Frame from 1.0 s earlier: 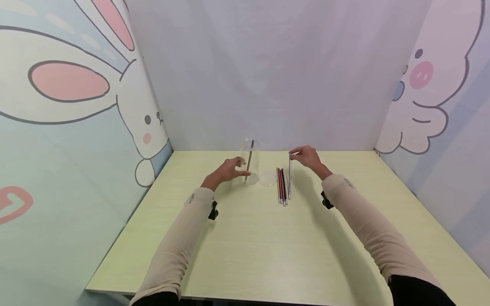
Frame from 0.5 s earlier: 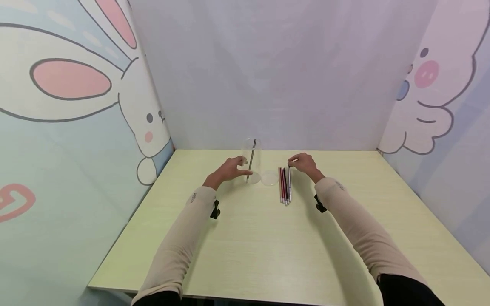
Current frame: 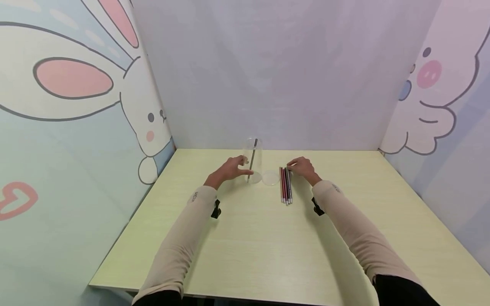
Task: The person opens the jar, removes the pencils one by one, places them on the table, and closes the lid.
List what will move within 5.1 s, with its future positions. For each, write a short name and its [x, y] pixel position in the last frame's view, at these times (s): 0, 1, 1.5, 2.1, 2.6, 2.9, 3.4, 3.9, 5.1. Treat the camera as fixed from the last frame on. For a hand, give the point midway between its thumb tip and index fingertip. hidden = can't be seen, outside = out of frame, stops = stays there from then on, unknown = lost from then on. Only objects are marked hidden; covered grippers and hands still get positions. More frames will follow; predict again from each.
right hand: [289, 167] [289, 167] [287, 159] [275, 138] [263, 134] [258, 137] [255, 139] [252, 141] [250, 135]

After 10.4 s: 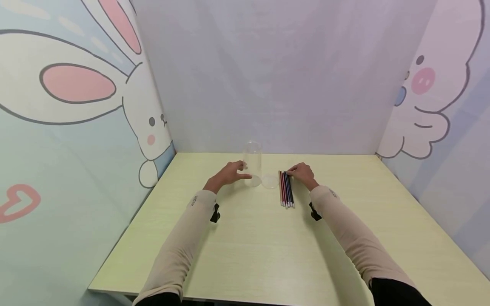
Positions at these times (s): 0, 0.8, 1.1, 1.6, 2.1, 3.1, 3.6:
translucent round jar lid: [269, 182] [269, 182] [269, 182] [269, 181] [269, 180] [263, 138] [250, 144]
right hand: [290, 172] [278, 171] [269, 180] [268, 182] [268, 182] [262, 138] [248, 144]

